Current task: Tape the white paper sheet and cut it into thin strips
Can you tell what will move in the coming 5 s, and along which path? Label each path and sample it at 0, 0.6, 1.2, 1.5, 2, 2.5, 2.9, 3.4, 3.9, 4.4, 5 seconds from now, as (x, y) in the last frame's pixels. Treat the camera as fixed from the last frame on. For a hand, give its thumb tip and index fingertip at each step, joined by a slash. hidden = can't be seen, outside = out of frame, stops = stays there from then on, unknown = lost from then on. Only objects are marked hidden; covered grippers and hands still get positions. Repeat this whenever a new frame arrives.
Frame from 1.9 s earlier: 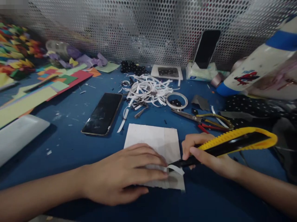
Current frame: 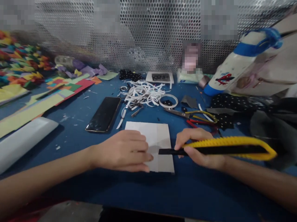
yellow and black utility knife: (218, 149) (195, 168) (199, 182) (200, 184) (201, 184) (201, 186) (201, 185) (200, 184) (198, 179) (200, 182) (199, 180)
left hand: (151, 167)/(152, 159) (146, 173)/(152, 164) (146, 171)/(151, 164) (146, 171)/(151, 164) (147, 171)/(151, 164) (145, 172)/(151, 164) stops
right hand: (180, 149)/(177, 151) (192, 187)/(182, 180) (186, 180)/(197, 186) (190, 183)/(201, 187) (187, 184)/(201, 187) (189, 183)/(201, 187) (187, 183)/(202, 186) (186, 186)/(199, 185) (183, 176)/(193, 185) (185, 181)/(198, 184) (184, 179)/(195, 184)

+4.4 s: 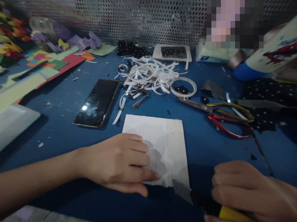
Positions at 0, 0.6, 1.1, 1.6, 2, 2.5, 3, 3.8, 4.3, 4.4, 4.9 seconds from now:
yellow and black utility knife: (229, 213) (229, 211) (228, 209) (227, 207) (227, 204) (226, 201) (227, 205) (225, 203) stops
right hand: (205, 207)/(224, 211) (205, 207)/(219, 213) (208, 204)/(213, 210) (211, 210)/(207, 210) (213, 205)/(205, 208) (212, 201)/(205, 203) (212, 205)/(206, 207) (211, 205)/(205, 207) (212, 207)/(206, 208) (213, 204)/(206, 207) (212, 207)/(204, 206)

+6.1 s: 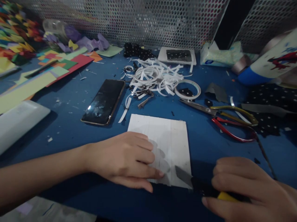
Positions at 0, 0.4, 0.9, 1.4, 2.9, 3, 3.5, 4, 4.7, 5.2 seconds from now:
yellow and black utility knife: (227, 198) (227, 196) (265, 215) outside outside outside outside (262, 128) (253, 127) (253, 126)
white square sheet: (158, 150) (158, 150) (159, 151) (160, 154) (155, 158) (155, 158) (164, 167) (166, 163) (166, 157) (166, 157)
white tape backing strip: hidden hidden hidden (179, 153) (140, 73) hidden hidden hidden hidden hidden
left hand: (152, 190)/(161, 177) (152, 190)/(162, 177) (162, 175)/(168, 168) (181, 166)/(179, 168) (147, 77)/(153, 75) (148, 75)/(164, 55) (149, 143)/(163, 136) (154, 172)/(168, 147) stops
right hand: (216, 204)/(205, 200) (217, 203)/(205, 201) (234, 202)/(214, 190) (223, 182)/(208, 181) (217, 192)/(203, 187) (220, 195)/(206, 189) (276, 157)/(232, 160) (217, 112)/(206, 123) (214, 113)/(205, 123) (213, 113)/(205, 123)

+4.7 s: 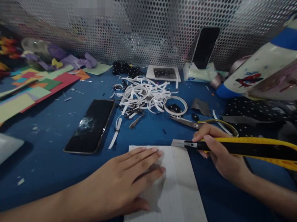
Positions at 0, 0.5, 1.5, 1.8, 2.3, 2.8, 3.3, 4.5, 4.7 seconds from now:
yellow and black utility knife: (237, 148) (236, 147) (233, 146) (234, 145) (234, 145) (234, 145) (233, 145) (248, 155) (243, 155)
right hand: (202, 134)/(196, 142) (202, 134)/(196, 142) (200, 135)/(195, 143) (203, 133)/(196, 141) (203, 133)/(197, 141) (201, 135)/(195, 143) (200, 138)/(195, 147) (207, 150)/(200, 161) (204, 153)/(199, 164)

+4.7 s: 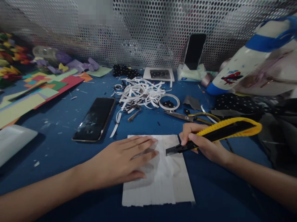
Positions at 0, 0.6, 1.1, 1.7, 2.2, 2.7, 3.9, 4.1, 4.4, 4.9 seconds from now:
yellow and black utility knife: (215, 133) (216, 131) (214, 132) (213, 137) (215, 134) (212, 140) (215, 153) (217, 157) (217, 161) (224, 146)
white tape backing strip: (173, 163) (172, 164) (168, 167) (167, 167) (167, 166) (166, 170) (179, 186) (177, 202) (174, 210) (170, 192)
left hand: (145, 173)/(155, 155) (145, 173)/(156, 155) (145, 173)/(157, 155) (146, 173)/(156, 154) (146, 173)/(156, 155) (146, 173)/(156, 155) (146, 172)/(157, 153) (146, 173)/(157, 154) (146, 173)/(157, 154) (146, 175)/(157, 168)
right hand: (187, 134)/(184, 145) (189, 132)/(186, 145) (186, 136)/(184, 147) (187, 144)/(185, 154) (186, 138)/(184, 150) (186, 147)/(185, 157) (187, 170)/(187, 178) (187, 175)/(189, 183) (188, 186)/(190, 192) (193, 148)/(190, 160)

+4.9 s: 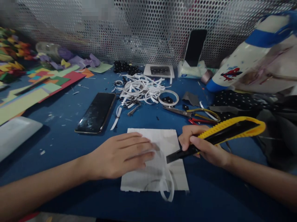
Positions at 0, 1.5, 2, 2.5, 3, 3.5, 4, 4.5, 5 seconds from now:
yellow and black utility knife: (217, 136) (216, 138) (222, 142) (210, 124) (207, 123) (207, 124) (209, 124) (209, 125) (212, 129)
white tape backing strip: (166, 179) (146, 90) hidden hidden hidden hidden hidden hidden hidden
left hand: (143, 163)/(154, 158) (142, 92)/(149, 92) (143, 142)/(153, 135) (141, 144)/(152, 139) stops
right hand: (188, 138)/(186, 151) (186, 136)/(184, 148) (186, 139)/(184, 151) (182, 118)/(177, 124) (183, 119)/(178, 125) (182, 118)/(178, 124) (182, 119)/(179, 125) (182, 120)/(179, 126) (180, 123)/(180, 127)

